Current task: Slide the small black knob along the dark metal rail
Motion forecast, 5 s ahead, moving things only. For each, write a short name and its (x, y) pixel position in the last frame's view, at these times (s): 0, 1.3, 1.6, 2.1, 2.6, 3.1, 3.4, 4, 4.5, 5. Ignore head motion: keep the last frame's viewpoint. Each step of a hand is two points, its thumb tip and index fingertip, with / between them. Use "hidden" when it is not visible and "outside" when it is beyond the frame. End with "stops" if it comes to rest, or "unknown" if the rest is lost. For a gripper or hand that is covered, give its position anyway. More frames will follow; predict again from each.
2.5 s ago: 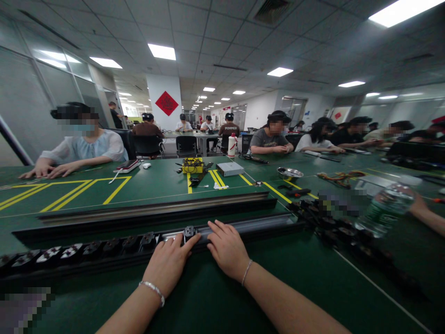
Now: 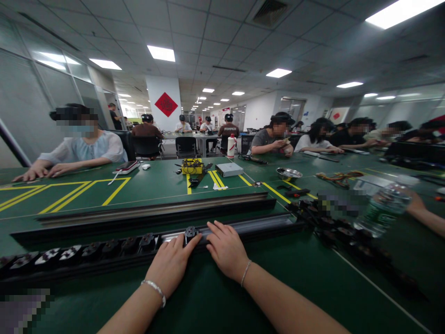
left hand: (183, 251)/(200, 235) (185, 250)/(201, 234) (183, 252)/(201, 235) (183, 251)/(201, 235) (184, 252)/(201, 236) (185, 251)/(201, 236) (184, 251)/(202, 236) (183, 251)/(202, 235) (187, 253)/(200, 233) (192, 244)/(187, 232)

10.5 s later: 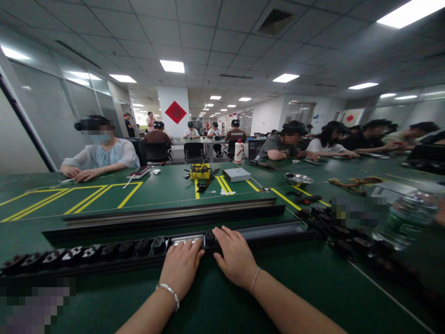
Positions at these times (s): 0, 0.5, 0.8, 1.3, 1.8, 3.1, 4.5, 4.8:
right hand: (216, 254)/(213, 231) (215, 253)/(213, 232) (215, 253)/(213, 232) (217, 250)/(213, 231) (217, 248)/(213, 232) (216, 242)/(213, 231) stops

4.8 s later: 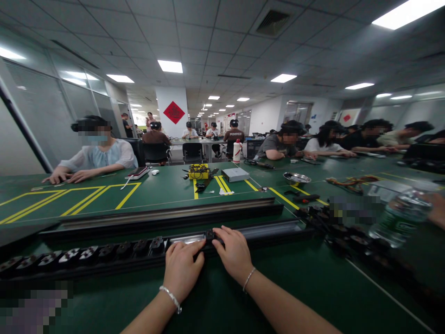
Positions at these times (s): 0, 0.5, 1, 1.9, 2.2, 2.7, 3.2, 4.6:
left hand: (201, 252)/(207, 241) (201, 254)/(208, 241) (200, 254)/(208, 241) (200, 258)/(208, 241) (200, 259)/(209, 241) stops

